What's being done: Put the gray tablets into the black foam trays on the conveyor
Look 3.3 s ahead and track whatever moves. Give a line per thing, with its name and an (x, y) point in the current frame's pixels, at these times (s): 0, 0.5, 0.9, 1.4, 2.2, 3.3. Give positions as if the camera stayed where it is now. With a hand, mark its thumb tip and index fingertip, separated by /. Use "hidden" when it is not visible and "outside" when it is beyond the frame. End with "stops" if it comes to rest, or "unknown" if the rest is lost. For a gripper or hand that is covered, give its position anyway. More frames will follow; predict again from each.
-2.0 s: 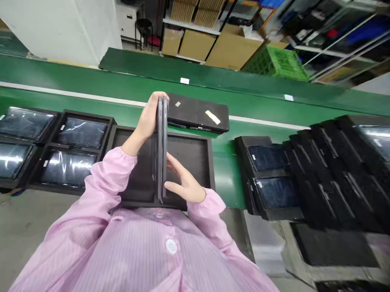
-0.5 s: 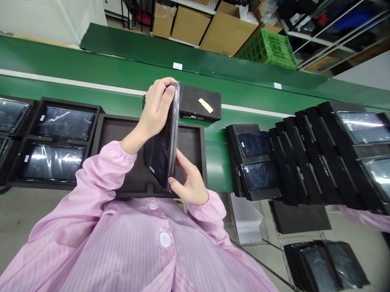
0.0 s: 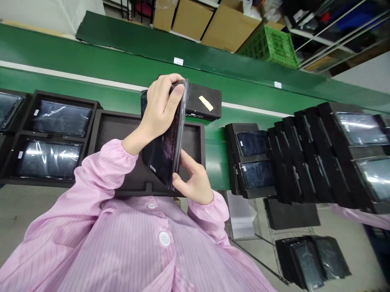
gray tablet: (163, 140) (164, 139) (163, 135) (164, 130) (162, 128) (167, 126)
gray tablet: (180, 135) (182, 134) (180, 130) (182, 125) (184, 122) (187, 122)
left hand: (178, 91)/(185, 84) (181, 92)/(185, 85) (177, 85)/(181, 81) (176, 83)/(176, 81) (180, 80)/(175, 78) (186, 83)/(181, 80)
right hand: (174, 175)/(173, 144) (172, 176)/(172, 144) (180, 161)/(175, 141) (180, 159)/(178, 140) (185, 159)/(182, 142) (182, 165)/(182, 152)

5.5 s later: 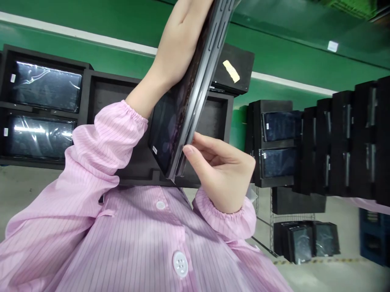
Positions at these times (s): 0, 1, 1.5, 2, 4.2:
gray tablet: (182, 93) (175, 124) (170, 141) (173, 155) (133, 141)
gray tablet: (203, 89) (190, 126) (187, 143) (188, 156) (148, 138)
left hand: outside/(214, 18) (196, 75)/outside unknown
right hand: (181, 148)/(190, 135) (206, 81)/outside (196, 99)/outside (195, 113)/outside (171, 95)/(146, 110)

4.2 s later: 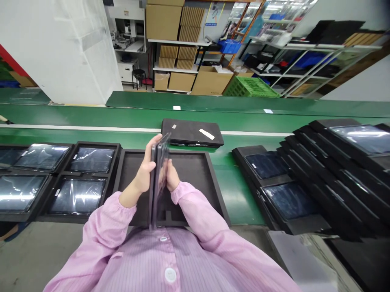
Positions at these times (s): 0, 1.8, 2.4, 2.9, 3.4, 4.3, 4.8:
gray tablet: (154, 182) hidden hidden (140, 173) (146, 177) (154, 169) (155, 169)
gray tablet: (161, 180) (157, 167) (166, 180) (218, 177) (191, 177) (176, 177) (176, 177)
clear plastic film: hidden (138, 171) (166, 179) hidden hidden hidden hidden
clear plastic film: hidden hidden hidden (139, 171) (146, 175) (93, 210) (120, 177)
left hand: (152, 160)/(159, 140) (155, 199)/(155, 191) (156, 197)/(152, 194) (137, 187)/(134, 186) (141, 194)/(140, 189) (141, 202)/(143, 193) (140, 202)/(141, 194)
right hand: (170, 157)/(157, 166) (157, 195)/(161, 198) (183, 182)/(183, 184) (224, 189)/(224, 184) (180, 179)/(174, 179) (111, 251)/(120, 252) (137, 204)/(140, 207)

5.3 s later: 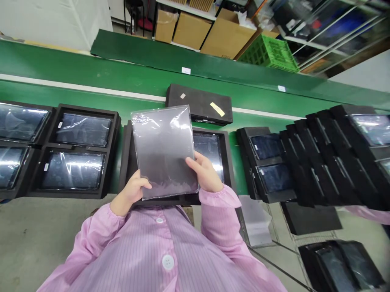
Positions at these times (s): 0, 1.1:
gray tablet: (165, 153) (148, 161)
black foam tray: (177, 165) (168, 165)
left hand: (149, 187)/(151, 173) (143, 166)/(137, 157)
right hand: (185, 158)/(181, 152) (226, 167)/(229, 165)

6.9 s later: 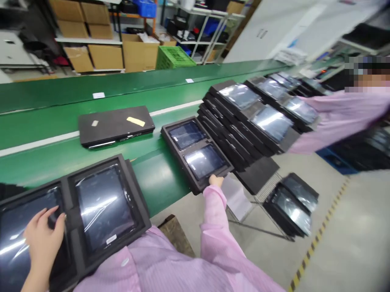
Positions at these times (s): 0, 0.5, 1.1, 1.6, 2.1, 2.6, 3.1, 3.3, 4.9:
black foam tray: (72, 223) (63, 234) (69, 229) (70, 223) stops
gray tablet: (29, 239) (24, 250) (27, 246) (27, 238) stops
clear plastic film with white label: (29, 239) (18, 254) (4, 259) (20, 247) outside outside outside outside outside
clear plastic film with white label: (104, 207) (101, 211) (106, 207) (105, 200) (105, 200) (105, 200) (105, 200) (105, 200) (56, 247)
left hand: (64, 211)/(58, 208) (22, 266)/(5, 253) outside/(26, 291) outside/(29, 289) outside/(31, 286) (18, 279)/(24, 265) (14, 270)/(16, 253) (13, 269)/(12, 252) (94, 235)/(60, 220)
right hand: (215, 169)/(218, 170) (167, 164)/(178, 154) (54, 197)/(57, 192) (63, 189)/(64, 190) (30, 264)/(53, 252) outside (21, 202)/(19, 193) (46, 193)/(44, 184) (61, 223)/(62, 213)

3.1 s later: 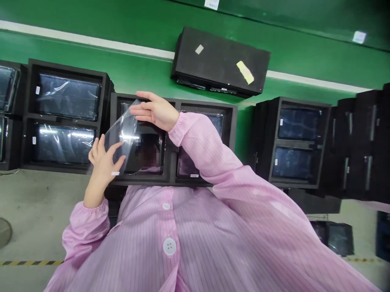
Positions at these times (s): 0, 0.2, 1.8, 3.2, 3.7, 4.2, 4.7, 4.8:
gray tablet: (143, 140) (143, 140) (143, 140) hidden (135, 124) (150, 155) (171, 173) (175, 171)
gray tablet: (200, 144) (200, 144) (200, 144) (183, 145) (141, 126) (148, 143) (182, 169) (184, 167)
clear plastic film with white label: (121, 138) (127, 137) (204, 150) hidden hidden hidden hidden hidden
clear plastic film with white label: (200, 144) (200, 144) (182, 163) (186, 147) (143, 129) hidden hidden hidden
left hand: (123, 155)/(121, 144) (122, 154)/(119, 142) (180, 166)/(158, 139) unknown
right hand: (141, 104)/(135, 94) (159, 107)/(153, 97) (237, 153)/(231, 142) (213, 153)/(207, 144) (167, 136)/(179, 135) (174, 172)/(169, 144) (192, 194)/(188, 170) (191, 179)/(189, 166)

